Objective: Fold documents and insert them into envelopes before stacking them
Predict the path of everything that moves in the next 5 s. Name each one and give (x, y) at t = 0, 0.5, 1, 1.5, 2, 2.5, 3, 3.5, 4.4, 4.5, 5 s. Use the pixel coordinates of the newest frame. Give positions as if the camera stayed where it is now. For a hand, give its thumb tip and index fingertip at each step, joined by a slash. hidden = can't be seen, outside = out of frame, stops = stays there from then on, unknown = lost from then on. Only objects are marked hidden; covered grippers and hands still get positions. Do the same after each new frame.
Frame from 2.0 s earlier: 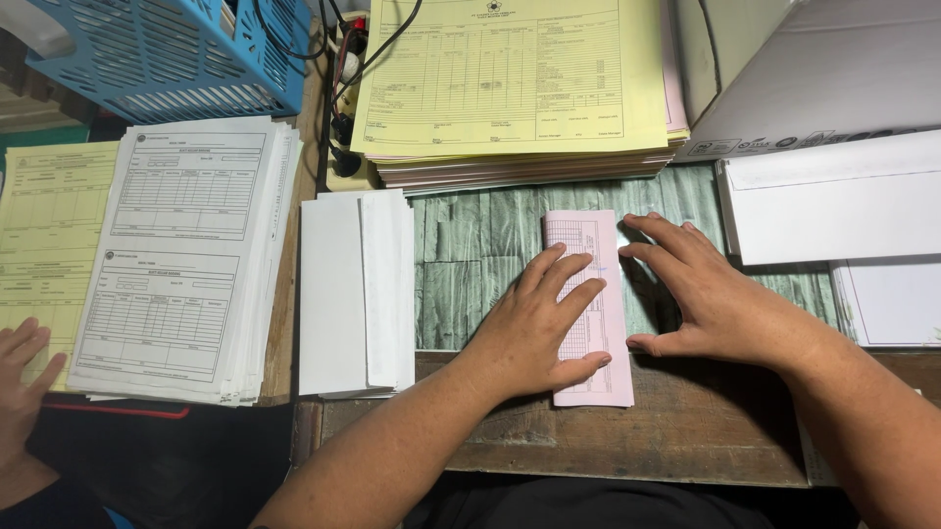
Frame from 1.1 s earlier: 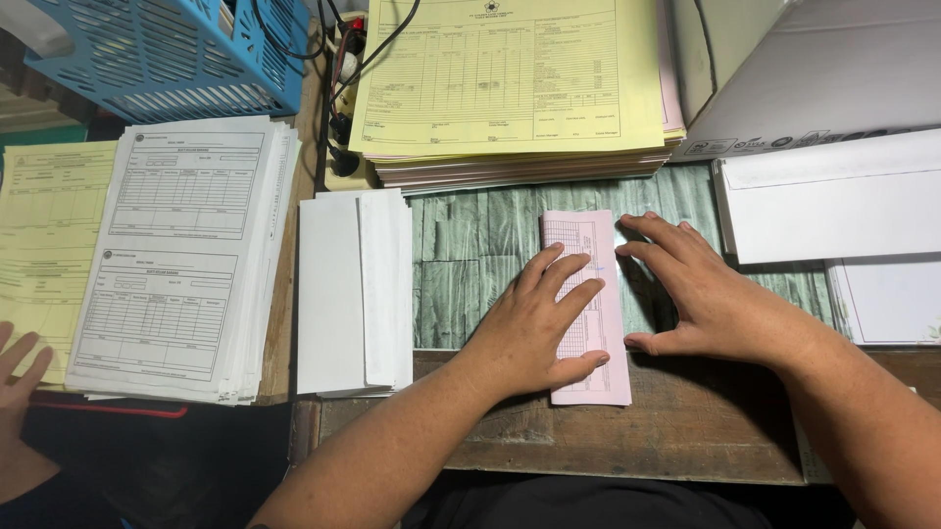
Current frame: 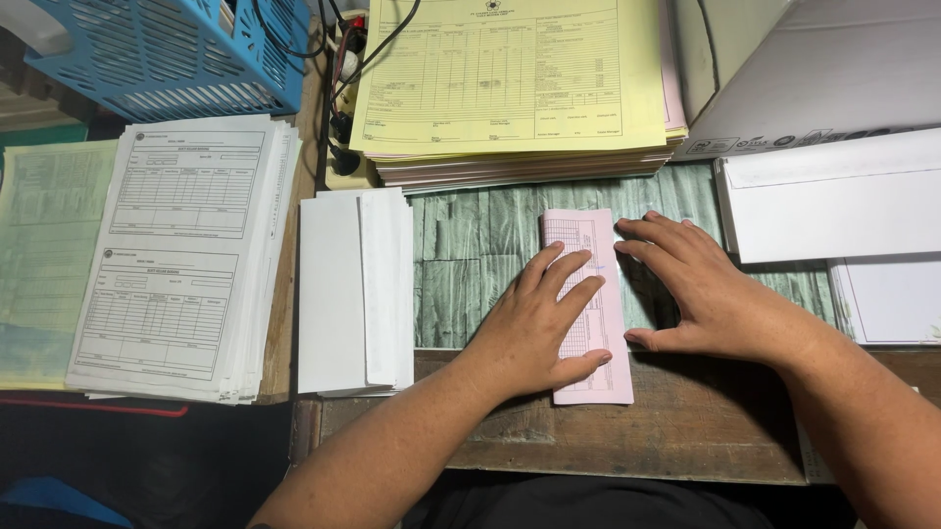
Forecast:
white envelope: (841, 195) (841, 195) (841, 195) (841, 195) (841, 195) (841, 195) (841, 195) (841, 195) (841, 195) (841, 195) (865, 196)
left hand: (606, 358)/(598, 282) (606, 357)/(598, 281) (606, 358)/(600, 282) (604, 359)/(600, 283) (606, 359)/(599, 283) (609, 327)/(560, 227) (596, 362)/(551, 246) (554, 456)/(556, 316) (610, 407)/(594, 294) (606, 406)/(592, 294) (602, 380)/(589, 283)
right hand: (626, 343)/(616, 250) (626, 343)/(614, 249) (627, 343)/(615, 249) (626, 345)/(616, 249) (619, 356)/(603, 238) (620, 358)/(605, 241) (623, 361)/(609, 241) (623, 360)/(610, 245) (650, 364)/(617, 254) (706, 334)/(690, 240) (839, 260)/(834, 236)

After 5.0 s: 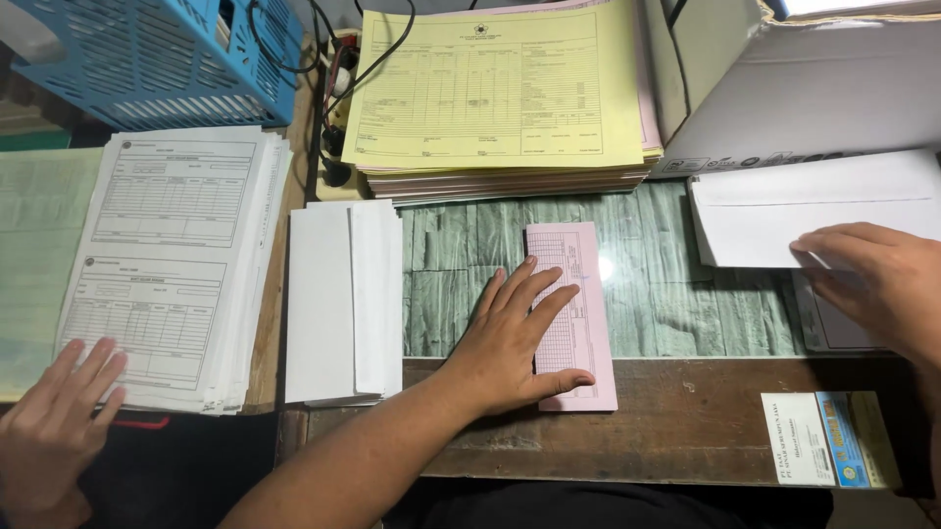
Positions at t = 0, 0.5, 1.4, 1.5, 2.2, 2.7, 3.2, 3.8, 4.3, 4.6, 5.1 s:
folded pink form: (572, 316) (569, 319) (577, 383) (577, 383) (577, 383) (577, 383) (577, 383) (594, 289) (618, 298) (626, 299) (620, 314)
white envelope: (823, 210) (819, 210) (535, 295) (534, 293) (541, 268) (547, 279) (560, 290) (513, 269) (520, 273) stops
left hand: (587, 381)/(573, 289) (583, 377)/(569, 295) (573, 328)/(590, 289) (583, 329)/(569, 296) (501, 276)/(493, 232) (559, 315)/(471, 216) (562, 346)/(509, 218) (510, 301)/(462, 206) (516, 305)/(471, 206) (518, 310)/(467, 205) (526, 313)/(475, 212)
right hand: (802, 269)/(797, 247) (801, 262)/(800, 252) (588, 322)/(572, 236) (584, 336)/(572, 247) (598, 291)/(576, 287) (566, 309)/(564, 289) (558, 328)/(551, 318) (600, 300)/(579, 277) (604, 341)/(577, 309) (606, 335)/(589, 304) (608, 335)/(605, 315)

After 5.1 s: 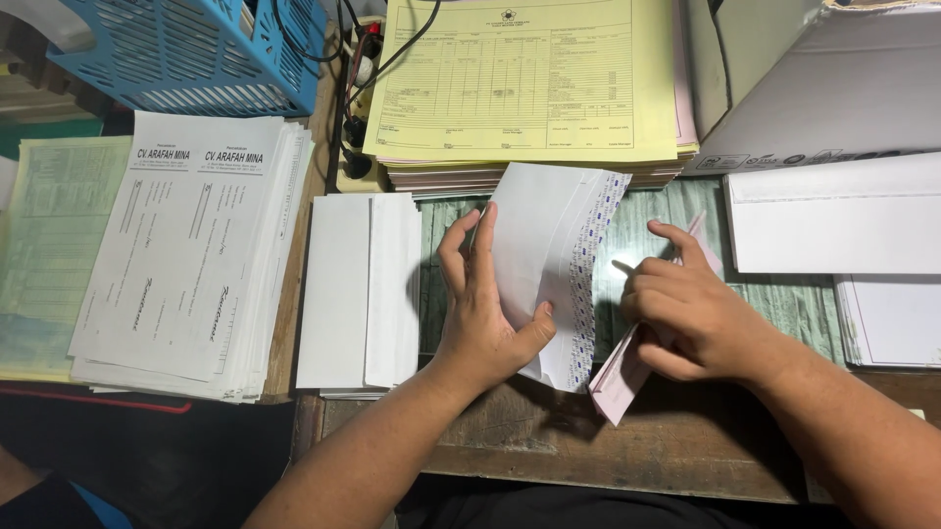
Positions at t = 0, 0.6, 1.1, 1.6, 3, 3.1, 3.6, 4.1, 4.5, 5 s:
folded pink form: (647, 326) (734, 262) (637, 315) (633, 309) (639, 290) (639, 290) (621, 281) (623, 281) (630, 283) hidden
white envelope: (547, 273) (553, 275) (544, 275) (540, 260) (551, 263) (553, 263) (548, 261) (572, 266) (592, 274) (596, 277)
left hand: (546, 317)/(496, 211) (558, 311)/(511, 218) (555, 310)/(503, 217) (554, 312)/(503, 215) (573, 321)/(516, 227) (576, 324)/(519, 228) (583, 322)/(518, 224) (590, 331)/(533, 233) (602, 343)/(549, 245) (566, 307)/(519, 221)
right hand: (632, 343)/(629, 321) (840, 205)/(668, 189) (632, 309)/(609, 294) (629, 304)/(613, 293) (632, 292)/(614, 277) (630, 294)/(614, 283) (629, 299)/(619, 285) (610, 308)/(593, 310) (618, 298)/(616, 324) (607, 306)/(581, 298)

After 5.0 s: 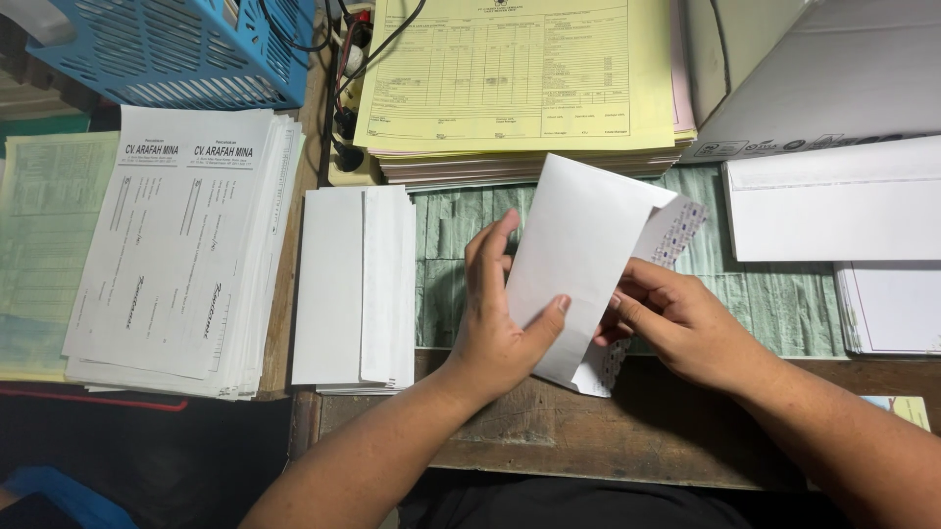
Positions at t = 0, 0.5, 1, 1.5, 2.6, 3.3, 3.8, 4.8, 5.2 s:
white envelope: (588, 269) (556, 266) (559, 274) (568, 312) (659, 376) (659, 376) (659, 376) (659, 376) hidden
white envelope: (354, 285) (354, 285) (354, 285) (354, 285) (371, 294) (583, 306) (595, 303) (615, 312) (614, 306)
left hand: (560, 299)/(511, 213) (540, 271)/(521, 241) (556, 283)/(502, 221) (562, 301)/(525, 236) (407, 295)/(382, 259) (608, 321)/(585, 244) (577, 328)/(551, 261) (611, 393)/(562, 255) (588, 411)/(606, 290)
right hand: (602, 297)/(576, 289) (648, 257)/(646, 227) (614, 296)/(613, 208) (609, 294)/(586, 269) (630, 293)/(628, 253) (629, 296)/(626, 252) (633, 295)/(622, 235) (653, 278)/(639, 234) (632, 280)/(620, 246)

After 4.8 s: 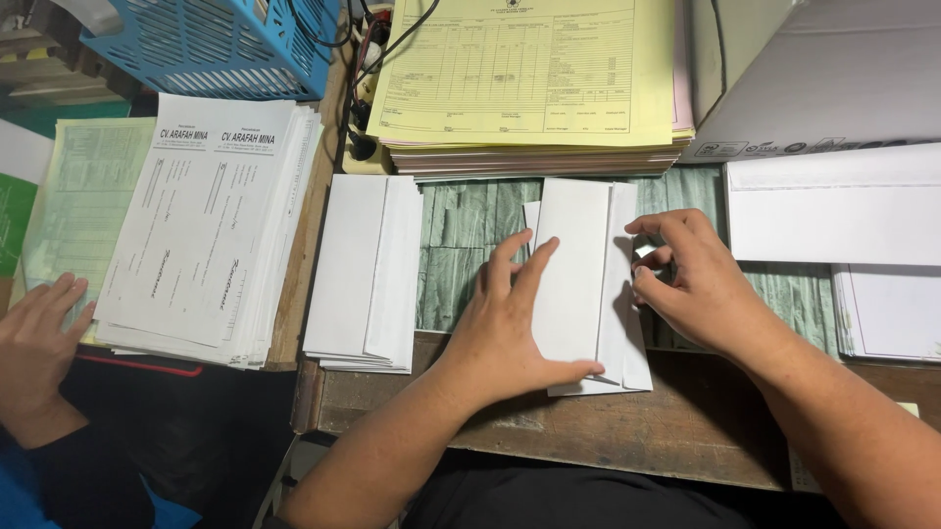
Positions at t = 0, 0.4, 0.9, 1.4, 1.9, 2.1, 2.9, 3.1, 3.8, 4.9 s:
white envelope: (362, 267) (362, 267) (362, 267) (361, 270) (461, 270) (548, 280) (577, 287) stops
white envelope: hidden hidden hidden hidden (359, 271) (359, 271) (359, 271) (359, 271) (365, 273) (546, 297)
left hand: (594, 375)/(554, 243) (574, 395)/(596, 278) (546, 370)/(542, 291) (409, 288)/(370, 221) (483, 269)/(479, 227) (563, 286)/(567, 243) (574, 307)/(534, 245) (549, 296)/(522, 241) (407, 267)/(379, 213) (530, 273)/(512, 230)
right hand: (644, 271)/(634, 228) (624, 272)/(614, 238) (605, 300)/(602, 260) (607, 303)/(601, 262) (611, 300)/(609, 261) (618, 290)/(609, 261) (634, 266)/(633, 244) (609, 290)/(612, 250) (607, 305)/(612, 249) (611, 319)/(614, 240)

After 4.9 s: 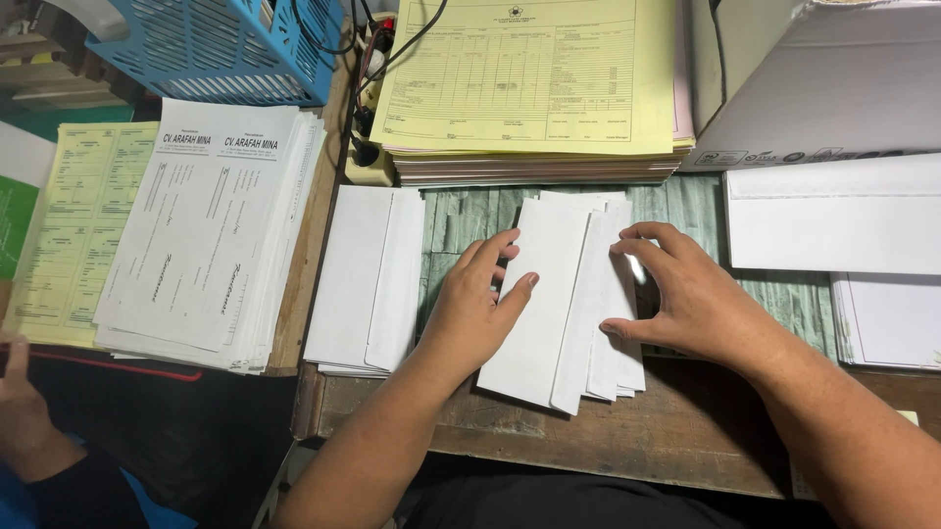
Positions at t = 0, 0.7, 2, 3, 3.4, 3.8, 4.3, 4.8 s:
white envelope: (363, 278) (358, 278) (559, 296) (574, 360) stops
white envelope: hidden hidden (363, 278) (449, 275) (536, 290) (547, 294) stops
white envelope: hidden hidden hidden (366, 282) (366, 282) (366, 282) (366, 282) (387, 283)
left hand: (532, 280)/(514, 237) (407, 266)/(373, 217) (558, 294)/(515, 235) (470, 263)/(455, 205) (576, 347)/(585, 242) (557, 327)/(519, 225) (426, 269)/(368, 210) (423, 270)/(403, 221)
right hand: (611, 327)/(615, 248) (603, 326)/(608, 245) (623, 315)/(624, 224) (605, 318)/(614, 238) (606, 318)/(627, 234) (604, 312)/(627, 206) (606, 323)/(599, 243) (606, 312)/(601, 246)

